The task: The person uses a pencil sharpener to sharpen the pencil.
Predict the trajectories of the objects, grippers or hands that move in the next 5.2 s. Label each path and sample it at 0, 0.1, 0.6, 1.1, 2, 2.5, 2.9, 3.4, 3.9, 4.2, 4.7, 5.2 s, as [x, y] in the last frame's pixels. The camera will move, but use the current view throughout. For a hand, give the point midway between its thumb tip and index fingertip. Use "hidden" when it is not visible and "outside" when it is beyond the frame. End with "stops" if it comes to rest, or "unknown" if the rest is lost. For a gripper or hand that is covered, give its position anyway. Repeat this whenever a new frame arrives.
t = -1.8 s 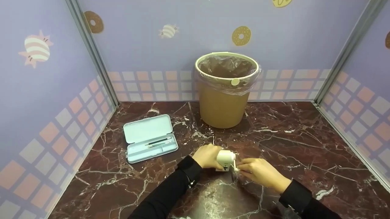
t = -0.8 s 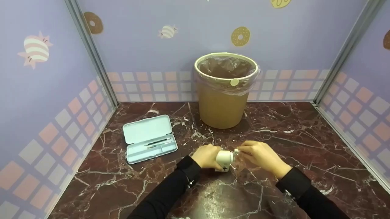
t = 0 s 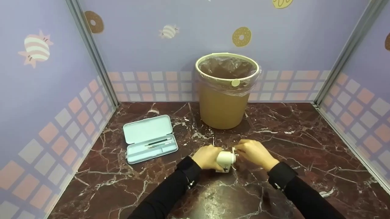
right hand: [234, 149] [233, 153] [234, 162] [234, 169] [236, 168] [238, 155] [236, 146] [233, 148] [234, 159] [234, 164] [236, 171] [237, 168]

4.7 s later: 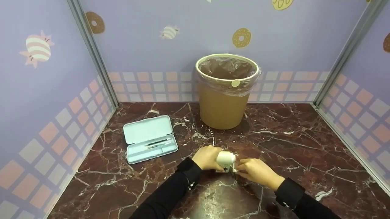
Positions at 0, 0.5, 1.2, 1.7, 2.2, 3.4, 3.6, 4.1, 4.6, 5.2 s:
right hand: [236, 171] [236, 168] [236, 150] [233, 147] [234, 158] [235, 172] [236, 171] [237, 157] [234, 146] [234, 157]

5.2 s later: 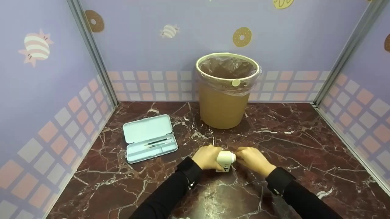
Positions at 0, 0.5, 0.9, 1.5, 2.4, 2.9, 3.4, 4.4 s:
right hand: [234, 157] [235, 169] [236, 171] [236, 152] [235, 158] [236, 164] [235, 169] [236, 151]

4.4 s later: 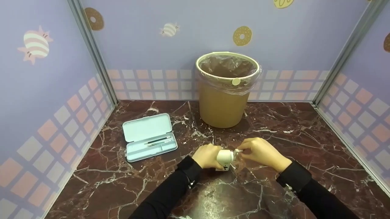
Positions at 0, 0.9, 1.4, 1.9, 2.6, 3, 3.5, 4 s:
right hand: [236, 150] [236, 157] [235, 162] [234, 167] [237, 164] [237, 156] [235, 147] [233, 143]

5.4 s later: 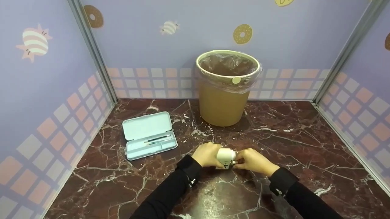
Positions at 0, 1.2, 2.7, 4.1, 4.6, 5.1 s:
white hand-crank pencil sharpener: [225, 158] [241, 155] stops
left hand: [219, 158] [236, 155] [220, 149] stops
right hand: [233, 163] [240, 150] [243, 152] stops

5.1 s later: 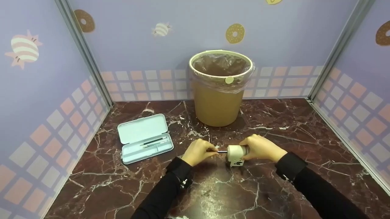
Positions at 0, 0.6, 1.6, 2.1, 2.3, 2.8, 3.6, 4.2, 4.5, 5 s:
dark blue pencil: [219, 151] [219, 152] [218, 153] [213, 152] [206, 153] [210, 147] [227, 137] stops
left hand: [215, 150] [214, 151] [212, 151] [205, 151] [198, 152] [203, 147] [222, 143] [222, 141] stops
right hand: [239, 152] [239, 152] [239, 152] [241, 153] [239, 153] [239, 153] [239, 153] [237, 149] [232, 137] [225, 132]

